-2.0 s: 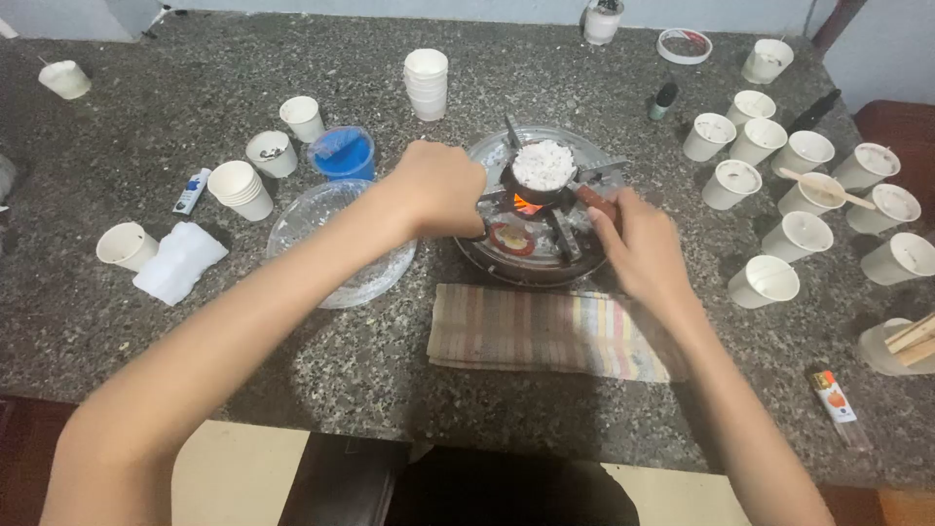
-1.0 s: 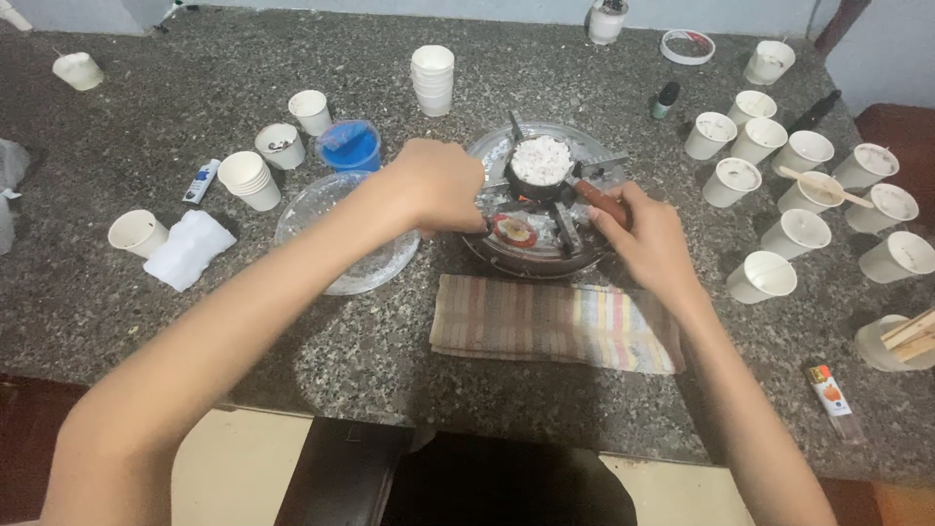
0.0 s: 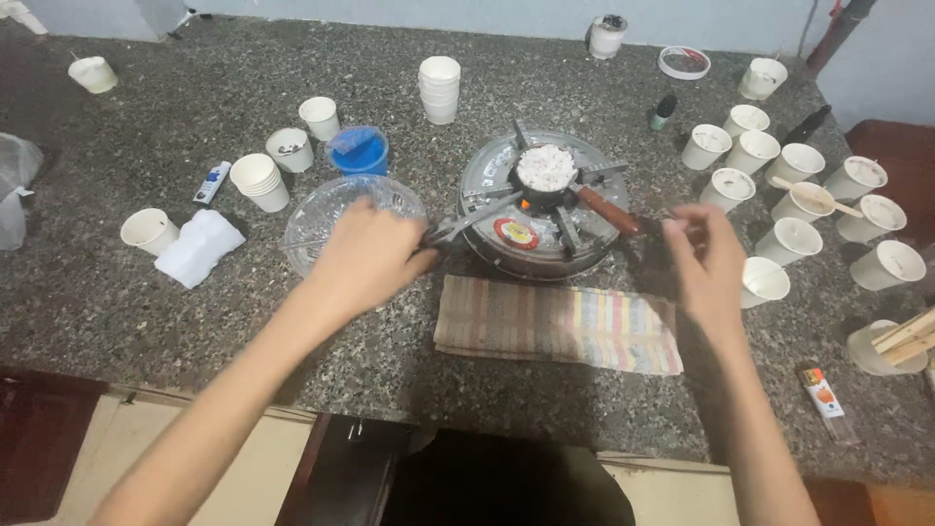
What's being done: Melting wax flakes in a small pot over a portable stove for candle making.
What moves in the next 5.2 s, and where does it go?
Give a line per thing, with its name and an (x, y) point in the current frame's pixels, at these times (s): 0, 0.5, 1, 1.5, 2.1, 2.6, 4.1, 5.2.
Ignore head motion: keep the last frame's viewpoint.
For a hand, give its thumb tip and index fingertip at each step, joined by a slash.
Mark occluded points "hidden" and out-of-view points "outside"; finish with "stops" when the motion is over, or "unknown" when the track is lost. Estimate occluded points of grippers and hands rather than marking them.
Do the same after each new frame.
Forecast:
black-handled scissors: (460, 225) (384, 318) (402, 298) (418, 306) stops
left hand: (435, 254)/(417, 248) (379, 353)/(351, 348) (406, 320)/(384, 317) (484, 283)/(466, 274) (498, 267)/(485, 262) (497, 271)/(479, 251) (488, 261)/(474, 236) (494, 265)/(472, 230)
right hand: (669, 221)/(674, 212) (691, 252)/(692, 248) (678, 257)/(682, 252) (605, 213)/(627, 202) (588, 217)/(603, 228) (585, 217)/(601, 229) (595, 221)/(609, 225) (584, 221)/(608, 213)

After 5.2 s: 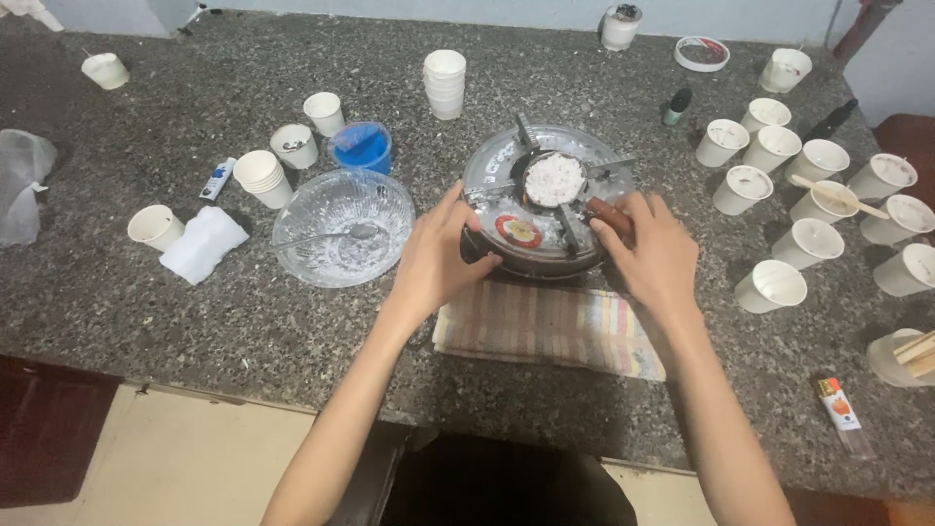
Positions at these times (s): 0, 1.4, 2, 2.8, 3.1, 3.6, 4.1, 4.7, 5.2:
small black pot with wooden handle: (555, 183) (555, 182) (555, 182) (555, 182) (555, 182) (540, 180) (551, 170) (553, 160) (553, 160)
small metal spoon: (327, 235) (327, 235) (327, 235) (313, 227) (457, 126) (551, 123) (544, 102) (565, 113) (575, 116)
left hand: (497, 266)/(473, 230) (503, 255)/(474, 194) (271, 239)/(255, 258) (294, 231)/(294, 232) (423, 131)/(420, 137) (532, 127)/(529, 129) (546, 86)/(543, 91) (569, 104)/(559, 112) (571, 112)/(560, 118)
right hand: (590, 222)/(616, 213) (637, 204)/(651, 181) (636, 207)/(656, 173) (635, 213)/(649, 182) (616, 213)/(634, 186) (590, 220)/(606, 193) (604, 212)/(620, 190) (572, 122)/(580, 124) (580, 142)/(603, 118)

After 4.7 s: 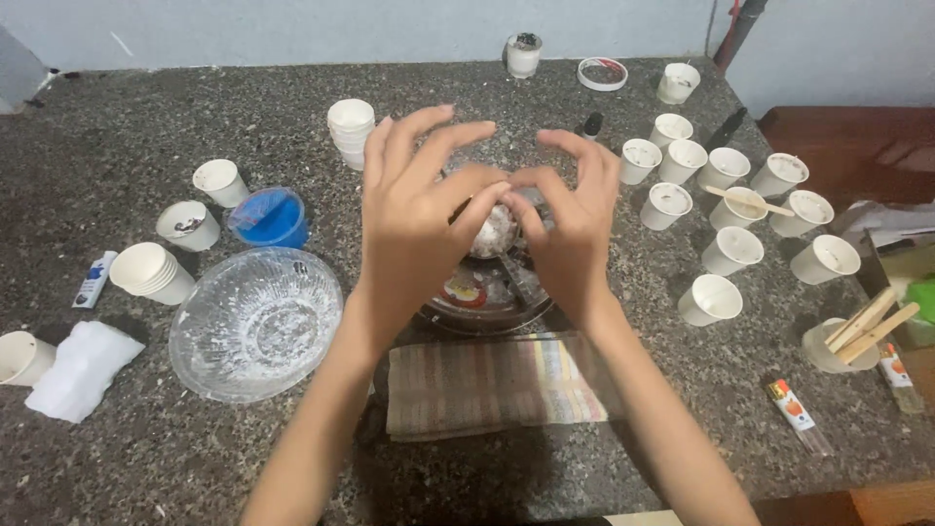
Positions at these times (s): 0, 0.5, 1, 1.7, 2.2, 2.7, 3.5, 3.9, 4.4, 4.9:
small metal spoon: (501, 196) (508, 193) (463, 198) (483, 208) (496, 220) (484, 199) (497, 219) (483, 210) (496, 216) (486, 210)
left hand: (502, 177)/(492, 184) (504, 182)/(493, 188) (469, 169)/(461, 178) (499, 189)/(483, 201) (520, 198)/(502, 203) (494, 174)/(489, 183) (516, 203)/(501, 209) (488, 187)/(488, 200) (489, 185)/(508, 207) (499, 187)/(486, 198)
right hand: (506, 185)/(515, 186) (517, 200)/(536, 174) (544, 249)/(560, 234) (544, 267)/(560, 266) (541, 264)/(555, 266) (542, 263)/(556, 263) (543, 262)/(557, 263) (540, 260)/(565, 270) (541, 261)/(567, 268) (543, 266)/(555, 264)

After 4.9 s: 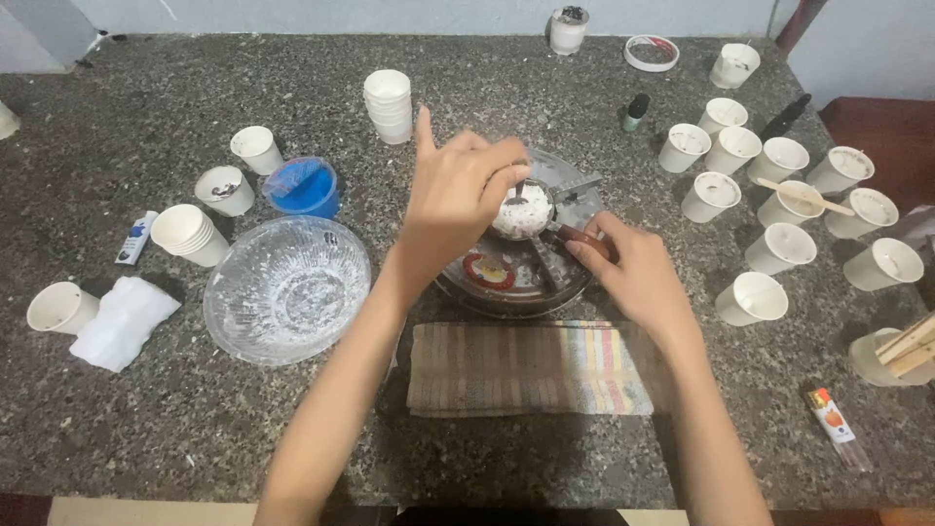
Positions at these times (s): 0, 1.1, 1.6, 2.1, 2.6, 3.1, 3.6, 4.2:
small metal spoon: (519, 188) (528, 194) (531, 203) (534, 202) (524, 183) (520, 186) (526, 193) (526, 199)
left hand: (535, 164)/(520, 176) (528, 161)/(538, 181) (546, 183)/(536, 181) (549, 180)/(541, 179) (517, 156)/(531, 177) (526, 160)/(524, 175) (538, 176)/(530, 183) (525, 173)/(523, 192)

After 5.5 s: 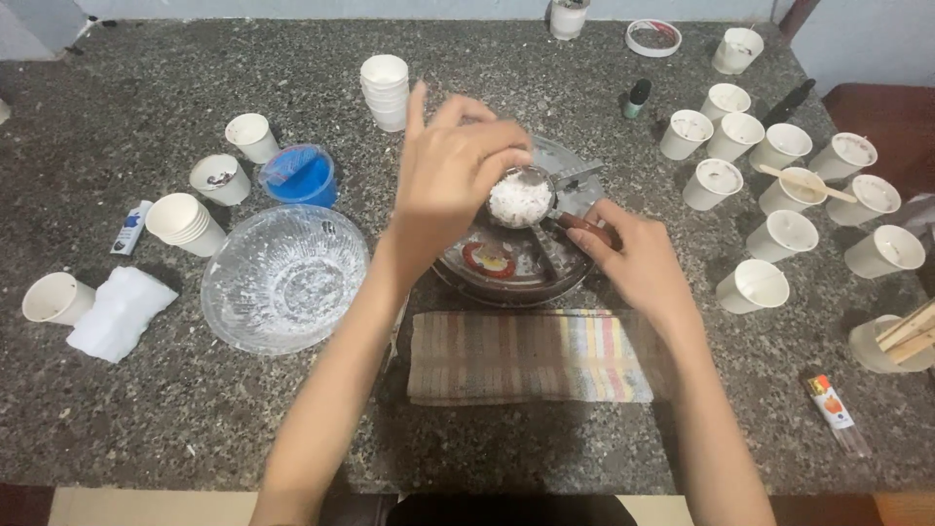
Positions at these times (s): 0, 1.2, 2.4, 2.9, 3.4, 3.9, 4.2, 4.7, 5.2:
small metal spoon: (519, 168) (535, 177) (530, 173) (535, 184) (528, 172) (523, 175) (499, 150) (521, 173) (515, 164)
left hand: (522, 141)/(534, 160) (550, 158)/(542, 159) (544, 154)/(530, 154) (547, 161)/(542, 153) (533, 147)/(529, 141) (524, 137)/(522, 138) (498, 132)/(497, 148) (513, 137)/(515, 154) (511, 139)/(509, 150)

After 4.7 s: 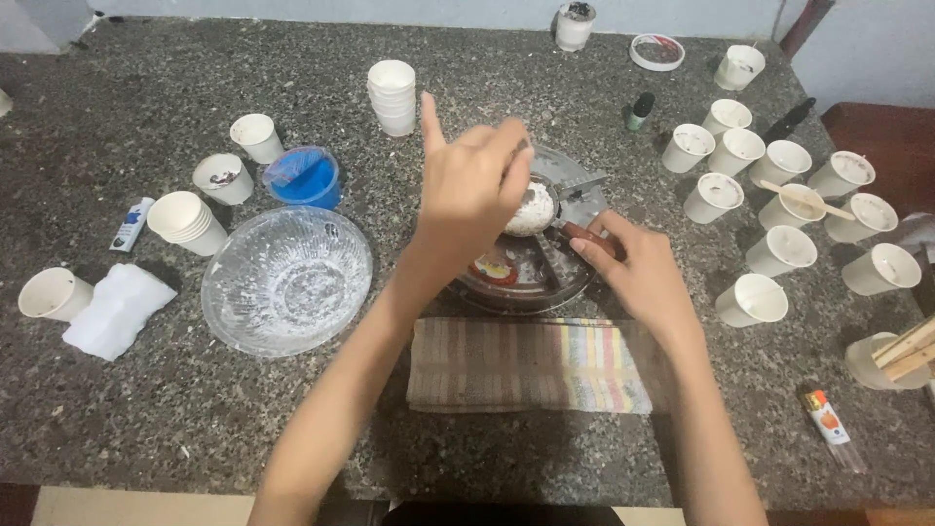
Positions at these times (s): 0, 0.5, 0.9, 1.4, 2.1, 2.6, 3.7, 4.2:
small metal spoon: (529, 183) (523, 174) (519, 163) (528, 170) (539, 177) (531, 173) (544, 195) (528, 173)
left hand: (522, 147)/(523, 164) (520, 149)/(517, 159) (518, 136)/(526, 147) (541, 165)/(539, 168) (533, 166)/(538, 167) (524, 148)/(537, 170) (541, 164)/(543, 179) (519, 142)/(526, 151)

